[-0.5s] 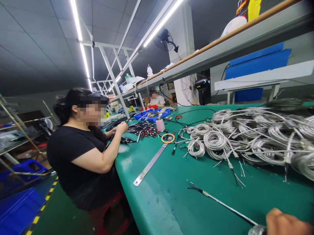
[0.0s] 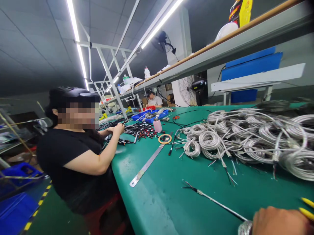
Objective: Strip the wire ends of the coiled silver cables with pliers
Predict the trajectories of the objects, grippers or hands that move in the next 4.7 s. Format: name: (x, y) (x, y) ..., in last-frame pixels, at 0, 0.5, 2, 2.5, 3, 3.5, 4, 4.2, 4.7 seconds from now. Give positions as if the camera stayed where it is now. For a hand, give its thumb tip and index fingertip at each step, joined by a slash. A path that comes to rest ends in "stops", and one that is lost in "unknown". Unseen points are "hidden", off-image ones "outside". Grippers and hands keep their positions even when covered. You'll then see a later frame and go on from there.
coiled silver cable: (246, 228) outside (247, 230) (247, 231) (245, 229) outside outside outside outside
left hand: (311, 233)/outside (305, 216)/outside outside outside outside outside (308, 213)/outside outside outside

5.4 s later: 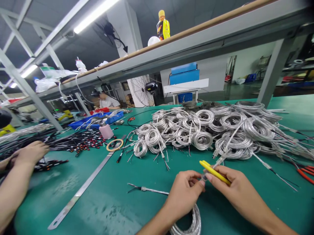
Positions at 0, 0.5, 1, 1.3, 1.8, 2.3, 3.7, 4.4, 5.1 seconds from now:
coiled silver cable: (186, 218) (185, 206) (160, 189) (174, 187) (170, 191) stops
yellow-handled pliers: (223, 178) (217, 187) (210, 197) (218, 186) (240, 169) (230, 185) (228, 184) (223, 171) (219, 169)
left hand: (207, 184)/(209, 186) (187, 203)/(184, 201) (165, 190)/(163, 183) (185, 193)/(184, 169) (203, 172)/(203, 174) (204, 177)/(209, 193) (203, 177)/(205, 193) (206, 176)/(203, 195) (203, 177)/(206, 181)

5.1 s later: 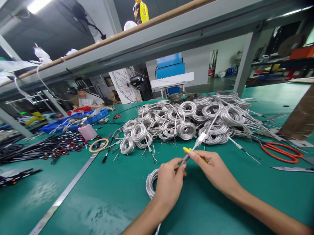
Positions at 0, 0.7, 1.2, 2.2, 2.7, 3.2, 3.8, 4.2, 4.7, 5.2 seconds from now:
coiled silver cable: (156, 184) (157, 184) (158, 184) (160, 187) (161, 189) (161, 188) stops
yellow-handled pliers: (195, 155) (194, 155) (194, 154) (266, 190) stops
metal utility knife: (298, 170) (298, 170) (298, 170) hidden hidden (247, 158) (194, 161) (187, 173) (186, 170) (185, 169)
left hand: (186, 165)/(189, 169) (189, 164)/(195, 174) (191, 165)/(194, 173) (174, 150)/(179, 151) (176, 150)/(175, 158) (175, 148)/(175, 157) (174, 148)/(177, 156) stops
right hand: (190, 153)/(184, 156) (189, 154)/(188, 164) (190, 152)/(188, 164) unknown

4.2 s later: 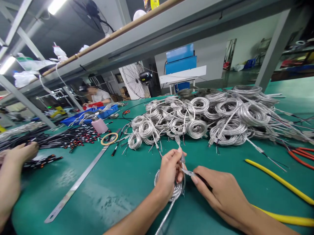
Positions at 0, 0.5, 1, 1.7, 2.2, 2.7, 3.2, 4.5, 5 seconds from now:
metal utility knife: (199, 178) (198, 174) (197, 172) (198, 168) (202, 172) (201, 173) (200, 173) (200, 170) (200, 173)
right hand: (194, 176)/(198, 185) (193, 171)/(201, 181) (193, 169)/(200, 177) (199, 165)/(196, 170) (192, 166)/(203, 178) (192, 167)/(203, 178) (190, 167)/(201, 178) (192, 167)/(193, 169) (192, 169)/(193, 173)

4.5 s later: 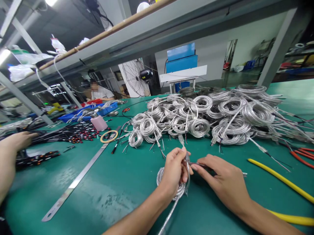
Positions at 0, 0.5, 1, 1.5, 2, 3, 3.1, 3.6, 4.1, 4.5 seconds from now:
metal utility knife: (210, 168) (210, 171) (210, 168) (210, 164) (218, 165) (225, 169) (224, 167) (221, 164) stops
left hand: (186, 145)/(190, 155) (187, 145)/(190, 154) (186, 145)/(189, 155) (185, 144)/(188, 154) (181, 143)/(186, 152) (182, 144)/(187, 151) (183, 144)/(189, 150) (192, 151)/(194, 150) (194, 150)/(194, 152) (193, 148)/(193, 156)
right hand: (196, 165)/(196, 168) (195, 167)/(196, 172) (197, 164)/(198, 167) (196, 160)/(198, 161) (199, 160)/(203, 161) (202, 160)/(207, 163) (202, 158)/(206, 162) (205, 157)/(206, 159) (206, 157)/(206, 161) (209, 160)/(201, 159)

